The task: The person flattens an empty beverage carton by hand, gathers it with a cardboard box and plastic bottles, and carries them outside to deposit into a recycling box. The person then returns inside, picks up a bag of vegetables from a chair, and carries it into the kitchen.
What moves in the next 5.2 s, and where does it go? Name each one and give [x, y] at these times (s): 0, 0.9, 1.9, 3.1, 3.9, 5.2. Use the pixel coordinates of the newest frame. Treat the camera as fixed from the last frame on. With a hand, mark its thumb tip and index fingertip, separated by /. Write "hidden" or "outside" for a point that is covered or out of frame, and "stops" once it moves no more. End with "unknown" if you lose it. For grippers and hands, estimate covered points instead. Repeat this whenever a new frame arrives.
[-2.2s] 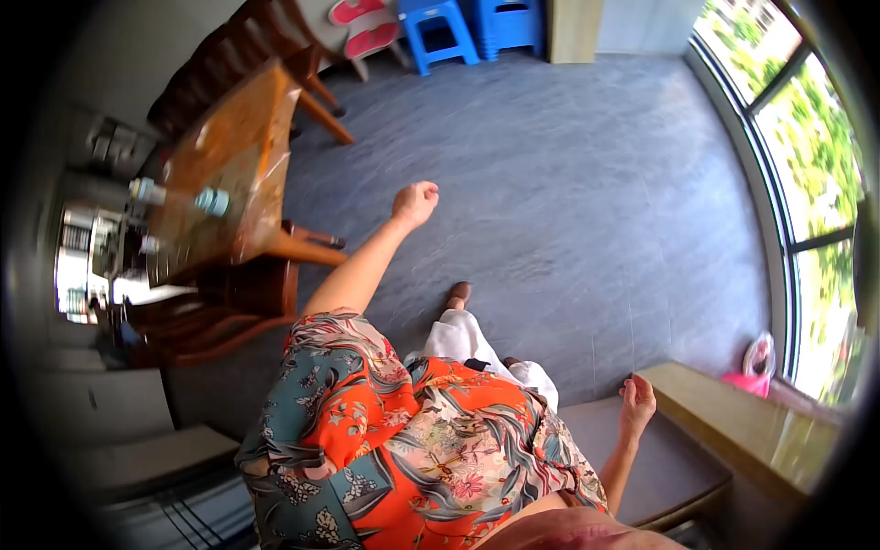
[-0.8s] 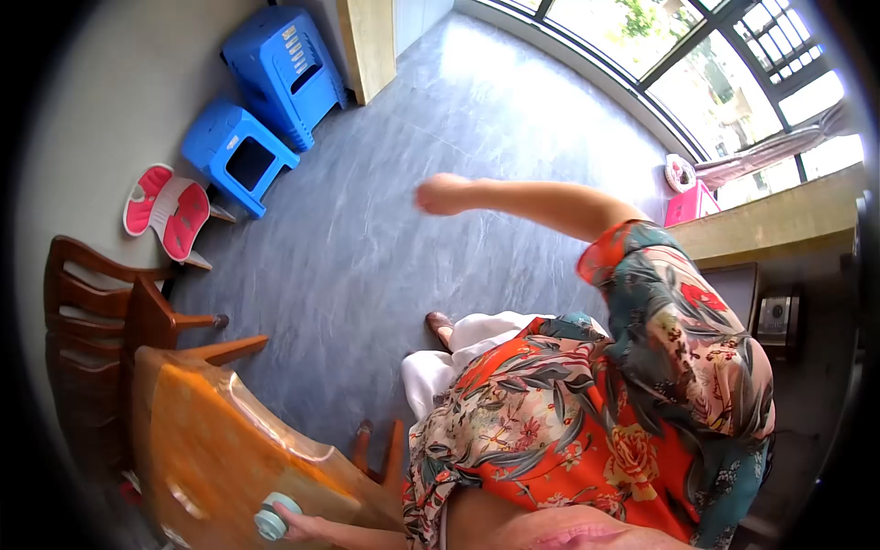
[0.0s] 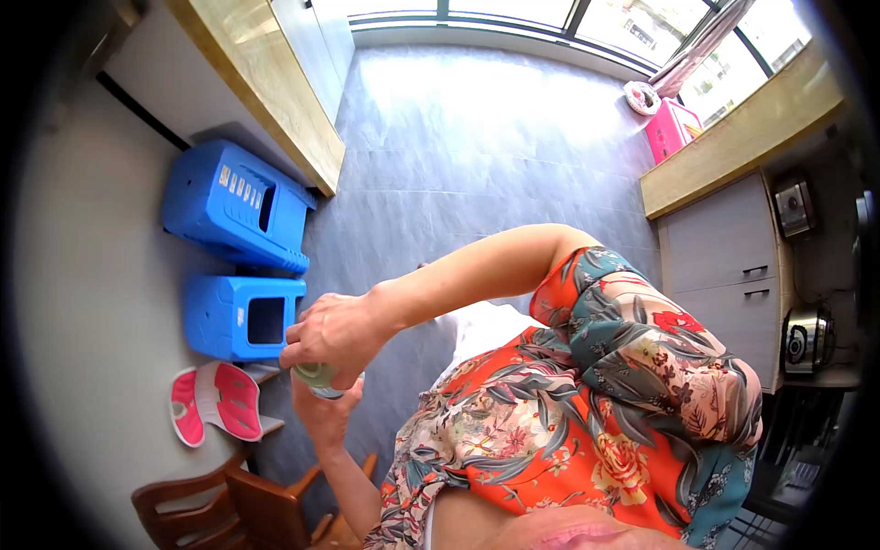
glass bottle with mint green sleeve: [327, 386] hidden hidden [89, 56] [89, 56] hidden
mint green bottle lid: [314, 370] [366, 120] [380, 127] [378, 128] [384, 137] [369, 139]
right hand: [341, 378]/[300, 362] [380, 148]/[381, 129] [395, 151]/[397, 134] [387, 147]/[392, 130] [391, 155]/[396, 141] [378, 159]/[380, 143]

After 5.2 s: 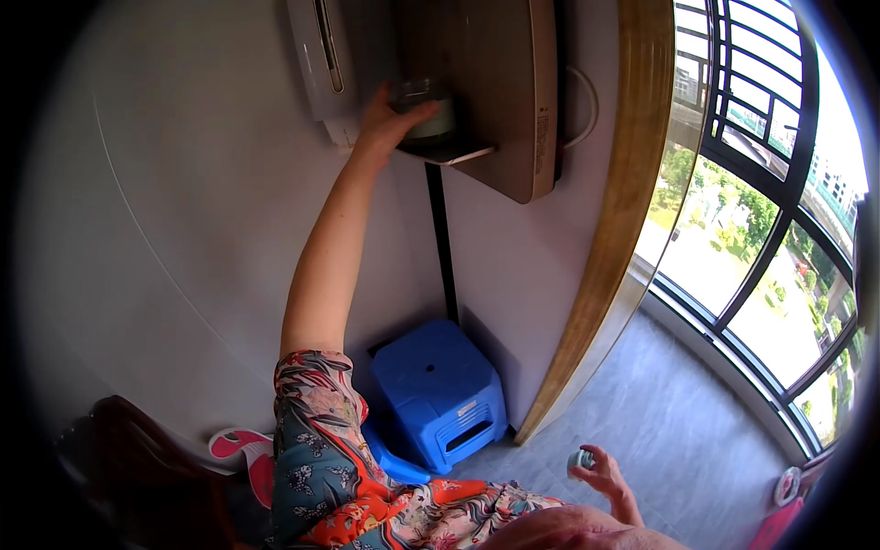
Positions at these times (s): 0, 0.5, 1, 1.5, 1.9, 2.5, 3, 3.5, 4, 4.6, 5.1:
glass bottle with mint green sleeve: [424, 111] [427, 109] [430, 108] [471, 128] hidden hidden hidden hidden hidden hidden hidden
mint green bottle lid: [582, 462] [579, 464] [578, 466] [542, 470] [537, 476] [539, 527] outside outside outside hidden hidden
left hand: [437, 106]/[391, 86] [442, 104]/[398, 82] [446, 104]/[401, 81] [443, 130]/[439, 116] [520, 324]/[535, 312] [554, 434]/[566, 435] [557, 428]/[566, 429] [550, 435]/[558, 437] [522, 418]/[528, 417] [553, 443]/[562, 443] [493, 419]/[495, 417]
right hand: [573, 470]/[585, 449] [570, 472]/[582, 452] [569, 475]/[581, 454] [525, 475]/[549, 466] [525, 476]/[546, 473] [532, 520]/[549, 524] outside outside outside outside outside

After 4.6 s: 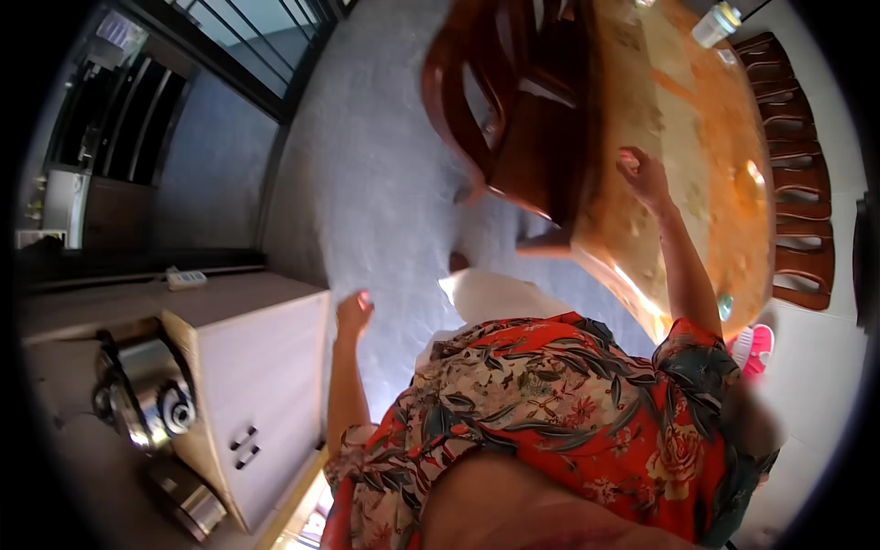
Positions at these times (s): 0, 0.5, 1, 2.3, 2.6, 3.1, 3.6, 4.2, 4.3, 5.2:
white and blue milk carton: hidden [708, 19] [708, 19] [683, 33] [707, 103] [705, 144] [703, 134] [702, 122] stops
white drinking straw: hidden hidden hidden [697, 47] [741, 111] [746, 146] [732, 129] [745, 134] stops
left hand: [371, 305]/[366, 294] [385, 379]/[381, 376] [369, 108]/[370, 100] [676, 25]/[688, 31] [719, 84]/[722, 88] [737, 114]/[743, 122] [732, 111]/[739, 114] [747, 107]/[749, 114] stops
right hand: [620, 164]/[623, 152] [624, 116]/[620, 111] [639, 194]/[629, 192] [697, 166]/[694, 170] [740, 160]/[737, 164] [750, 149]/[747, 151] [738, 136]/[738, 140] [750, 139]/[744, 140] [747, 138]/[742, 140] [744, 133]/[740, 132]

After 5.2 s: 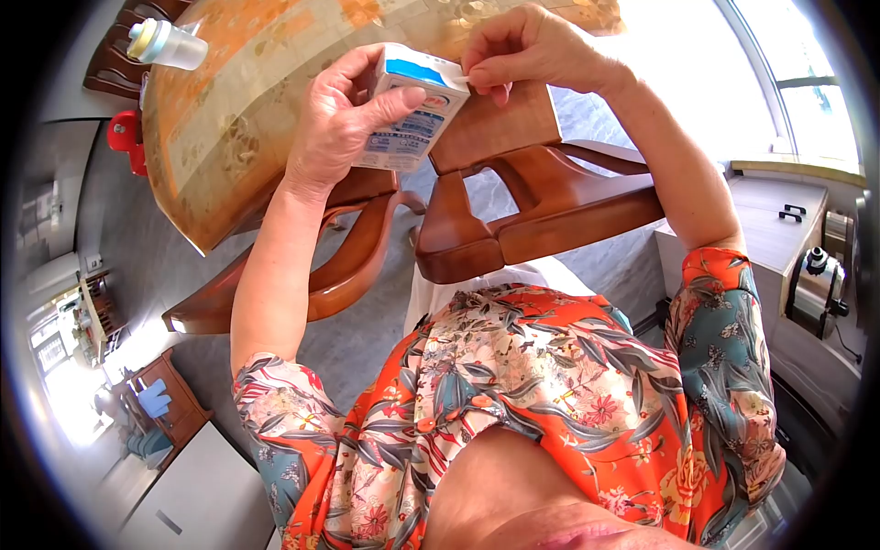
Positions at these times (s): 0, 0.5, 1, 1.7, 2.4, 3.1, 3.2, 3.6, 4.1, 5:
white and blue milk carton: [411, 110] [408, 118] [407, 121] [400, 142] [445, 140] [441, 138] [437, 135] [422, 147] [422, 147] [344, 69]
left hand: [422, 92]/[416, 62] [402, 85]/[412, 61] [380, 71]/[403, 68] [386, 98]/[400, 82] [382, 121]/[387, 93] [375, 121]/[388, 80] [396, 127]/[402, 85] [406, 128]/[400, 93] [401, 119]/[386, 69] [295, 64]/[313, 55]
right hand: [474, 76]/[463, 77] [471, 60]/[459, 56] [452, 75]/[443, 51] [460, 78]/[439, 65] [438, 92]/[418, 76] [449, 120]/[425, 68] [447, 120]/[427, 63] [431, 125]/[427, 92] [432, 105]/[426, 92] [414, 79]/[418, 55]

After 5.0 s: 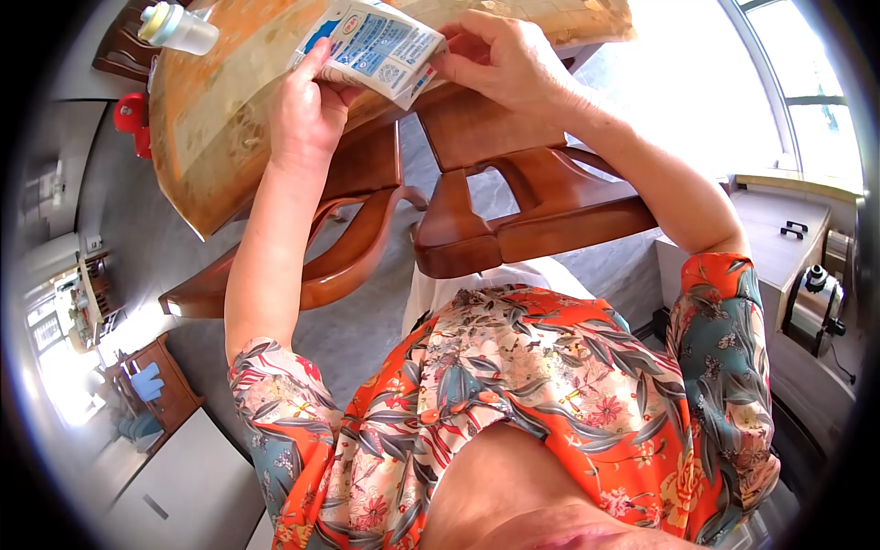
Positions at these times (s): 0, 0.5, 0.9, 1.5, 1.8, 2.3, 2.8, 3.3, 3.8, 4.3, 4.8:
white and blue milk carton: [371, 49] [382, 47] [391, 45] [388, 63] [397, 75] [419, 39] [426, 40] [431, 46] stops
left hand: [321, 41]/[339, 33] [324, 41]/[351, 32] [334, 41]/[361, 29] [325, 44]/[354, 33] [337, 42]/[362, 32] [385, 60]/[389, 49] [368, 75]/[386, 61] [410, 82]/[415, 62] [399, 91]/[417, 69] [414, 81]/[419, 81] [412, 73]/[415, 70]
right hand: [443, 64]/[447, 42] [471, 45]/[467, 31] [474, 46]/[476, 35] [472, 76]/[458, 68] [445, 97]/[442, 111] [424, 49]/[428, 77] [431, 57]/[436, 86] [447, 59]/[455, 89] [444, 66]/[450, 92] [439, 85]/[467, 98] [435, 75]/[441, 76]

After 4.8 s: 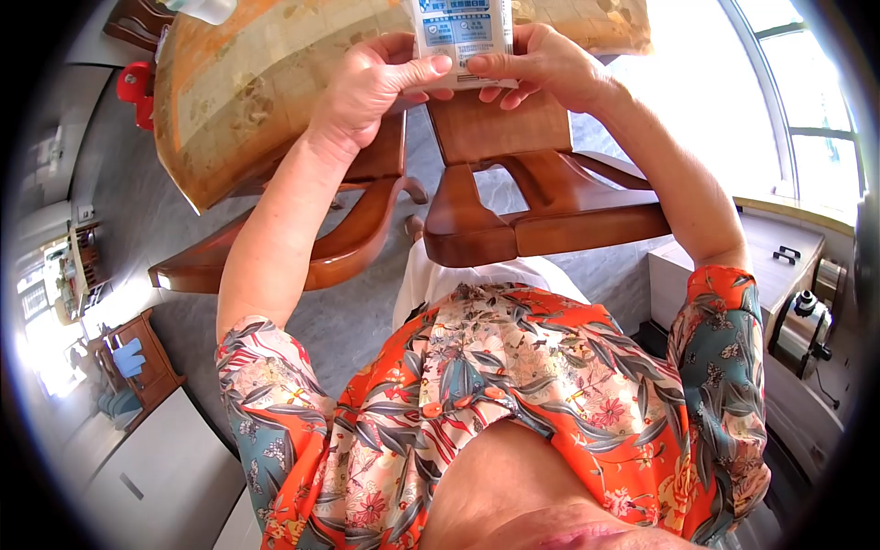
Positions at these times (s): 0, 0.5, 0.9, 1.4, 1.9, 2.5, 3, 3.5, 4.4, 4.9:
white and blue milk carton: [462, 39] [473, 34] [471, 110] [474, 122] [489, 132] [495, 91] [450, 52] [449, 49] [430, 30] [460, 40]
left hand: [448, 59]/[448, 58] [457, 76]/[445, 62] [472, 136]/[457, 100] [473, 133]/[468, 99] [472, 125]/[469, 114] [461, 80]/[466, 85] [439, 55]/[448, 51] [436, 51]/[447, 43] [407, 22]/[418, 13] [456, 83]/[465, 66]
right hand: [472, 64]/[472, 68] [521, 96]/[525, 89] [464, 128]/[458, 73] [481, 115]/[485, 84] [488, 112]/[493, 91] [517, 55]/[549, 55] [506, 14]/[501, 33] [490, 36]/[483, 41] [480, 82]/[469, 83] outside/[509, 2]

